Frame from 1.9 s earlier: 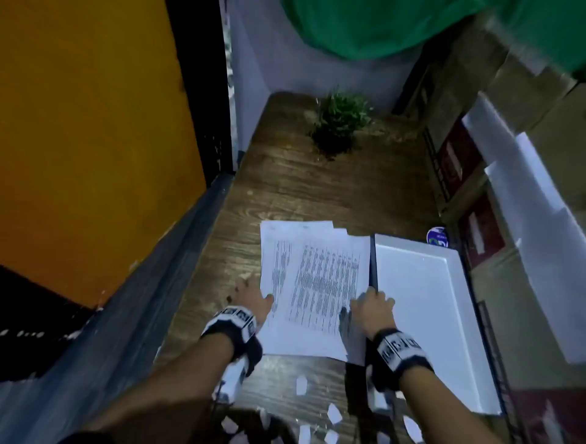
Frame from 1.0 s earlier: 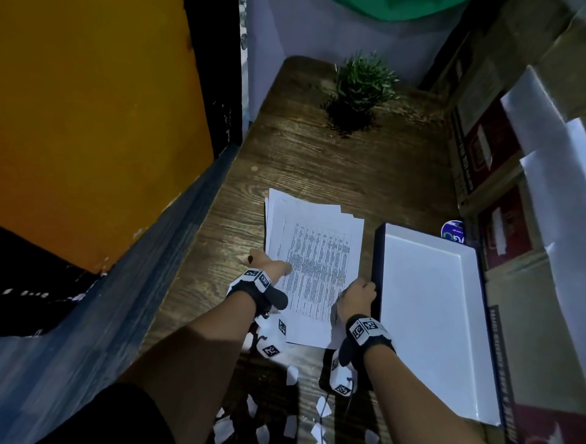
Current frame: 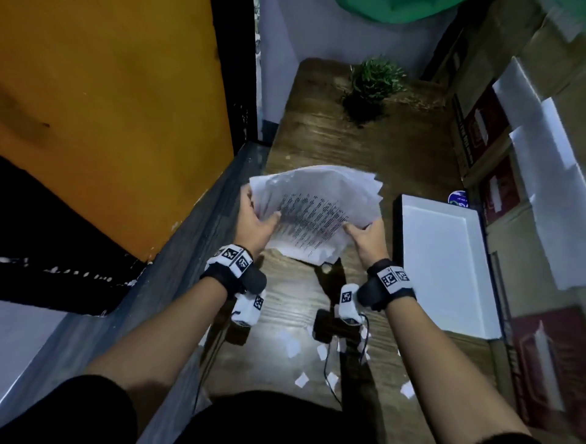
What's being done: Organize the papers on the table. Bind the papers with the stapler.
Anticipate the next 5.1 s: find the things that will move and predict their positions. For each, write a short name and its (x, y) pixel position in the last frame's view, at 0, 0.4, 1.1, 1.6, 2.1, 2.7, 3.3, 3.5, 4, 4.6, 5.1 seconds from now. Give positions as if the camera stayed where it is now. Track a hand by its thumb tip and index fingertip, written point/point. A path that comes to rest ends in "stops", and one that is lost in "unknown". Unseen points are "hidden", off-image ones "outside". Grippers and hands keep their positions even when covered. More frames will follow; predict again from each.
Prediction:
stack of printed papers: (314, 213) (306, 224) (315, 248) (310, 244) (306, 232) (305, 237) (308, 237) (309, 234) (311, 233) (315, 227) (311, 230)
black stapler: hidden hidden hidden (466, 385) (466, 385) (466, 385) (466, 385) (466, 385) (458, 365) (451, 348) (360, 242)
left hand: (282, 213)/(259, 187) (268, 216)/(262, 192) (276, 244)/(268, 218) (270, 237)/(266, 218) (265, 233)/(260, 212) (271, 225)/(267, 207) (273, 208)/(276, 196) (274, 212)/(273, 198) (286, 206)/(284, 192) (292, 206)/(286, 181) (287, 211)/(283, 188)
right hand: (341, 225)/(350, 214) (341, 230)/(345, 216) (354, 248)/(360, 225) (342, 250)/(350, 227) (347, 238)/(346, 227) (337, 258)/(335, 244) (353, 221)/(355, 210) (352, 222)/(355, 211) (425, 333)/(432, 331) (435, 348)/(450, 342) (373, 231)/(361, 212)

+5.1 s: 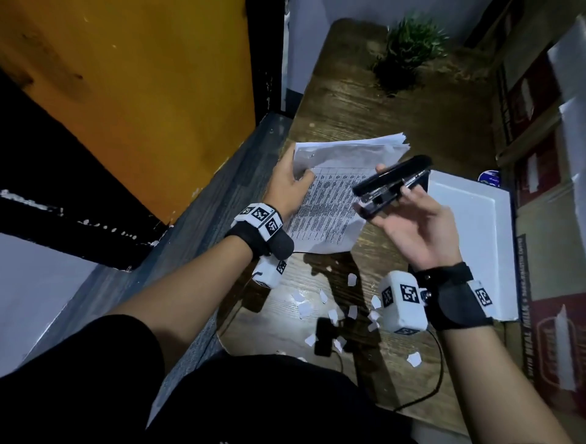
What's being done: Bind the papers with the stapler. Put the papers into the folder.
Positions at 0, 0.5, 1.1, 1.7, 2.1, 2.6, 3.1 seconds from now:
stack of printed papers: (334, 192) (336, 198) (338, 189) (344, 188) (341, 190) (346, 189) (353, 191)
black stapler: (392, 186) (388, 120) (355, 120) (365, 121) (402, 107) (474, 319) (477, 345)
left hand: (312, 170)/(308, 147) (319, 171)/(309, 147) (322, 168)/(316, 141) (322, 170)/(320, 156) (328, 169)/(322, 143) (330, 163)/(332, 140) (334, 166)/(332, 142)
right hand: (400, 192)/(388, 173) (392, 105)/(401, 96) (343, 100)/(360, 100) (365, 96)/(367, 109) (378, 98)/(415, 87) (460, 326)/(472, 325) (471, 350)/(490, 350)

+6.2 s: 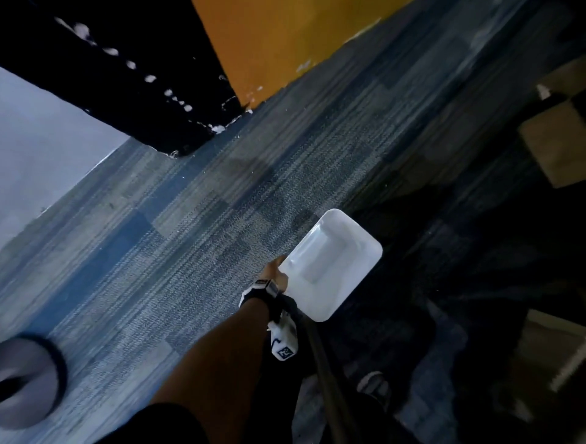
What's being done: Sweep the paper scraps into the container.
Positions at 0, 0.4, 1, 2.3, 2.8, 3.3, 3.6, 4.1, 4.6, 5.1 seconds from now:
white plastic container: hidden hidden hidden hidden (337, 287) (336, 282) (340, 287) (357, 340) (347, 304) (373, 356)

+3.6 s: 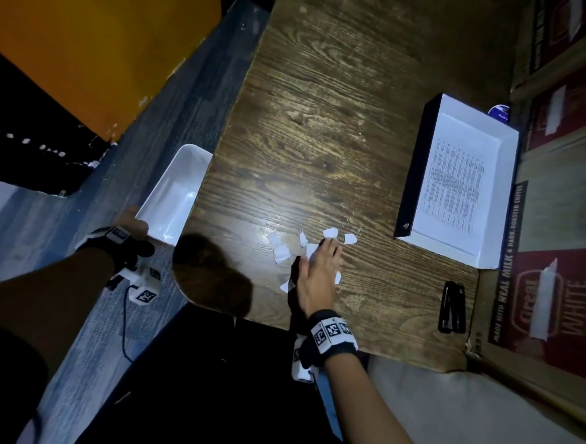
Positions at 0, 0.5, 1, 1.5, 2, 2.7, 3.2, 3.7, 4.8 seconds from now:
white paper scraps: (309, 254) (300, 255) (300, 253) (299, 236) (298, 226) (298, 216) (266, 210) (262, 197) (245, 228)
left hand: (140, 230)/(139, 214) (142, 233)/(152, 219) (138, 233)/(139, 217) (142, 234)/(150, 223) (142, 233)/(144, 218) (138, 232)/(145, 216) (136, 229)/(144, 215) (138, 219)/(141, 201) (137, 233)/(140, 218)
right hand: (308, 256)/(332, 239) (291, 237)/(312, 221) (311, 263)/(298, 304) (277, 255)/(271, 290) (330, 250)/(316, 283) (372, 223)/(366, 214) (264, 228)/(286, 206) (248, 199)/(265, 176) (256, 235)/(286, 219)

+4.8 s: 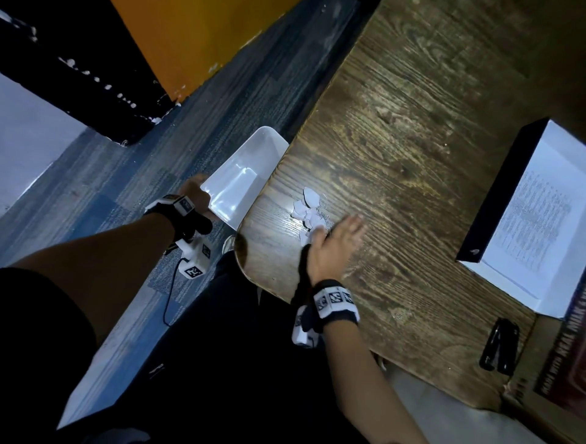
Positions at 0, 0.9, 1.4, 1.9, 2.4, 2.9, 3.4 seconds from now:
white plastic container: (245, 177) (245, 173) (249, 169) (254, 160) (249, 166) (250, 161) (248, 167)
white paper scraps: (309, 216) (293, 181) (297, 178) (290, 152) (239, 172) (246, 173) (239, 181)
left hand: (206, 199)/(208, 183) (196, 198)/(203, 182) (204, 196)/(208, 180) (222, 191)/(219, 184) (205, 197)/(215, 184) (210, 194)/(215, 175) (210, 196)/(214, 179)
right hand: (323, 226)/(354, 217) (323, 179)/(303, 193) (289, 184)/(322, 176) (217, 181)/(233, 159) (235, 171)/(237, 166) (265, 156)/(296, 144) (254, 192)/(242, 184)

